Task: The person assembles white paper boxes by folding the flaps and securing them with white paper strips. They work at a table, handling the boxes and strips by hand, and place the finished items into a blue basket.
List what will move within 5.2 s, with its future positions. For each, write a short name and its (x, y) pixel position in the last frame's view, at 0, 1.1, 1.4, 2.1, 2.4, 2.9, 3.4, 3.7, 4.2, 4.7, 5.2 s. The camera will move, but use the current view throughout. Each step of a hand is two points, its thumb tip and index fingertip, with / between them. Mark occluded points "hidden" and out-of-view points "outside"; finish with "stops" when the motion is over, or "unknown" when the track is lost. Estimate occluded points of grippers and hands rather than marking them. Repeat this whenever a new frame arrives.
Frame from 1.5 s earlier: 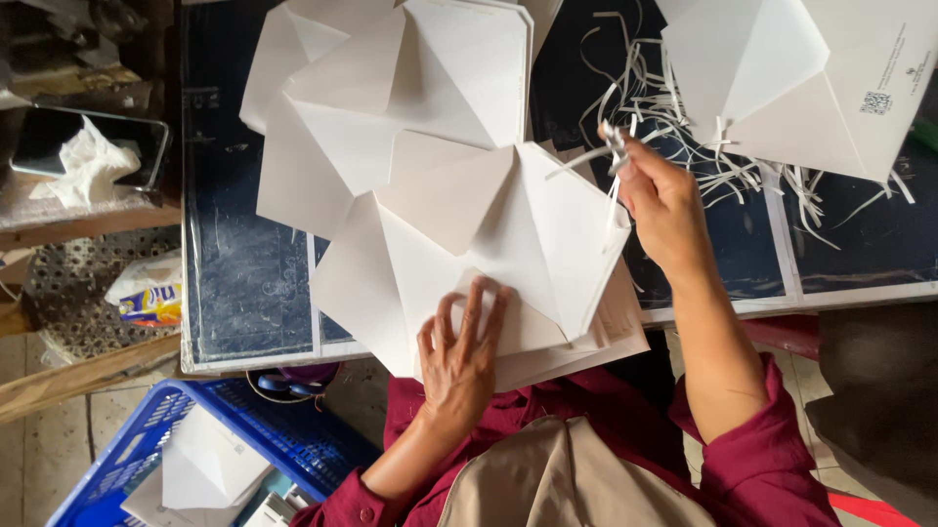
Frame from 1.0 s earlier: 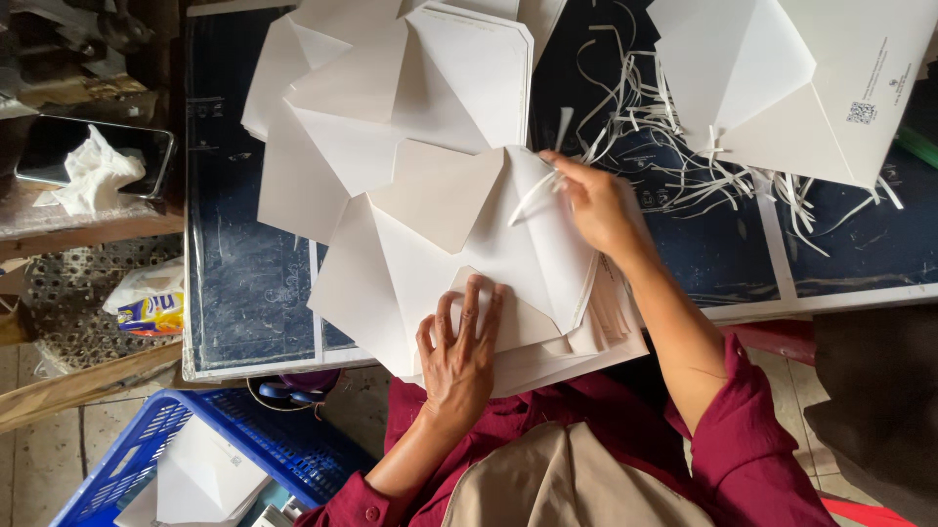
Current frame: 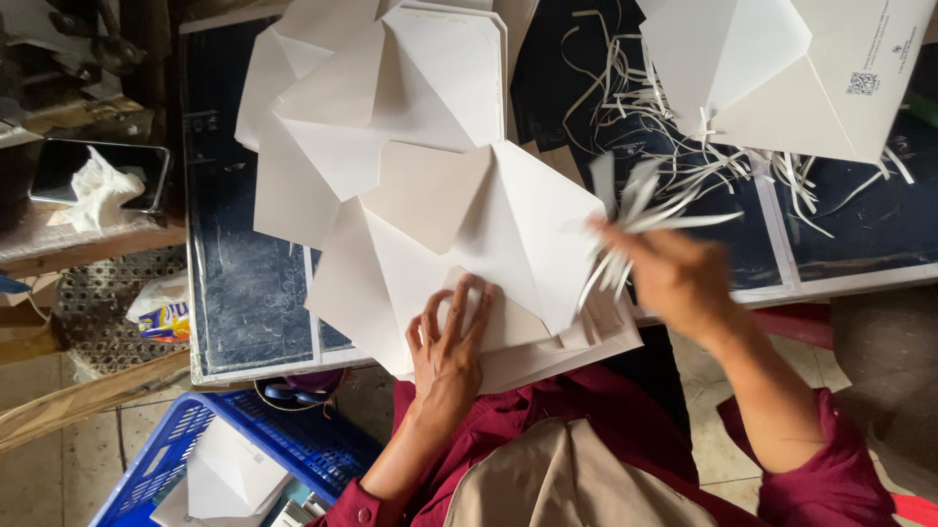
white paper envelope: (457, 261) (447, 291) (447, 291) hidden hidden hidden hidden hidden hidden hidden hidden
white paper envelope: (378, 129) (373, 123) (438, 212) (467, 287) (465, 290) (462, 281) (461, 281) (459, 280) (449, 262) stops
bunch of white paper strips: (630, 222) (560, 238) (599, 231) (592, 173) (572, 182) (600, 199) (621, 211) (591, 192) (610, 274) (649, 149) (635, 97)
red cutter: hidden (541, 258) hidden hidden hidden hidden hidden hidden (618, 305) (656, 271) (695, 235)
left hand: (464, 356)/(493, 301) (393, 177)/(383, 192) (423, 303)/(428, 305) (480, 364)/(499, 314) (479, 363)/(498, 314) (464, 340)/(493, 306) (468, 344)/(495, 307) (466, 343)/(493, 304) (451, 318)/(476, 281) (452, 318)/(477, 282) (444, 325)/(474, 282)
right hand: (645, 254)/(599, 234) (546, 276)/(512, 240) (551, 279)/(540, 263) (575, 221)/(556, 172) (555, 228)/(535, 178) (578, 237)/(558, 199) (595, 243)/(575, 199) (596, 217)/(573, 180) (627, 319)/(571, 306) (657, 196)/(617, 170) (669, 171)/(678, 110)

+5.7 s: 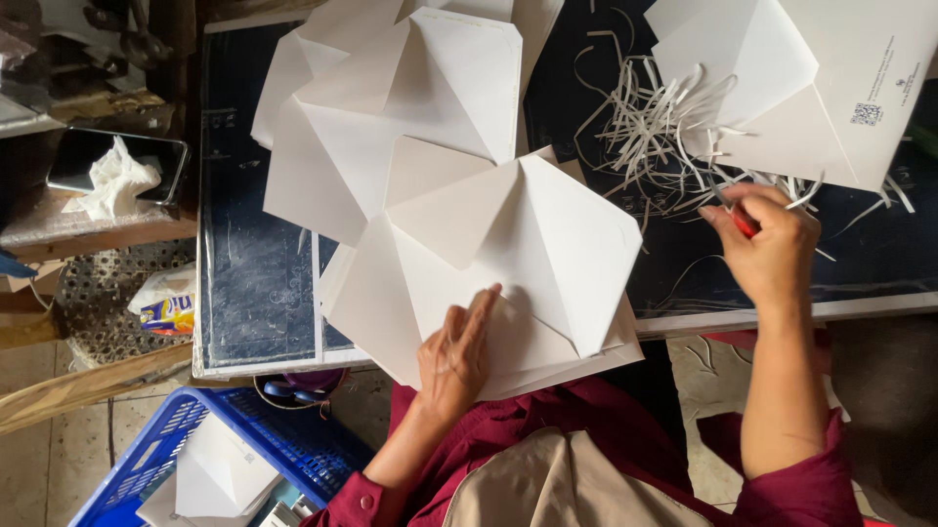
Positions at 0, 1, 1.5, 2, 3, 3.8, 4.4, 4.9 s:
white paper envelope: (481, 275) (464, 288) (479, 284) hidden hidden hidden hidden hidden
white paper envelope: (390, 126) (390, 126) (373, 85) (467, 266) (468, 278) (463, 272) (462, 270) (475, 282)
red cutter: (742, 220) hidden hidden (682, 209) hidden (610, 327) (599, 310) (677, 261)
left hand: (475, 329)/(490, 297) (470, 283)/(452, 239) (358, 144)/(362, 152) (467, 313)/(462, 296) (490, 331)/(476, 303) (467, 307)/(453, 285) (468, 307)/(457, 284) (490, 332)/(470, 272)
right hand: (706, 216)/(724, 215) (530, 311)/(524, 250) (526, 345)/(534, 242) (651, 228)/(653, 172) (569, 211)/(553, 170) (612, 340)/(567, 324) (599, 323)/(562, 302) (659, 229)/(687, 179)

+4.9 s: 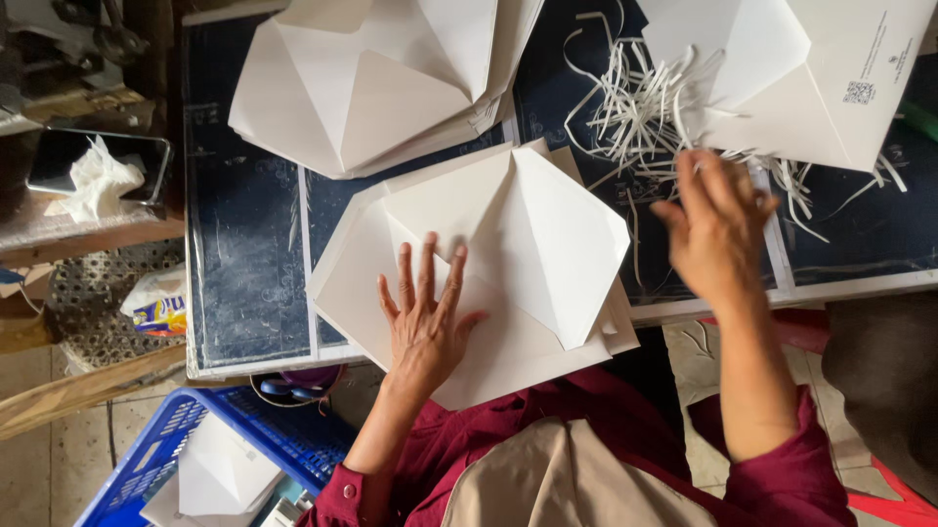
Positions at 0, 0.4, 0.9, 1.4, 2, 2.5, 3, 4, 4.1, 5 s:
white paper envelope: (469, 271) (458, 281) (453, 283) (456, 287) hidden hidden hidden hidden hidden hidden
stack of folded wedding envelopes: (481, 278) (481, 278) (481, 278) (481, 278) (498, 301) (494, 169) (503, 185) (509, 200) (507, 172) (381, 378)
red cutter: (669, 241) (729, 199) stops
left hand: (485, 320)/(463, 260) (476, 303)/(460, 246) (542, 262)/(532, 188) (542, 217)/(501, 155) (480, 209)/(486, 169) (261, 274)/(394, 149) (421, 232)/(433, 213) (443, 290)/(384, 244) (450, 294)/(359, 243) (310, 429)/(345, 390)
right hand: (653, 212)/(681, 160) (484, 334)/(507, 247) (488, 368)/(507, 282) (598, 241)/(625, 184) (603, 328)/(588, 306) (597, 249)/(622, 225) (563, 250)/(601, 206) (554, 299)/(572, 285) (541, 292)/(560, 274) (464, 313)/(467, 300)

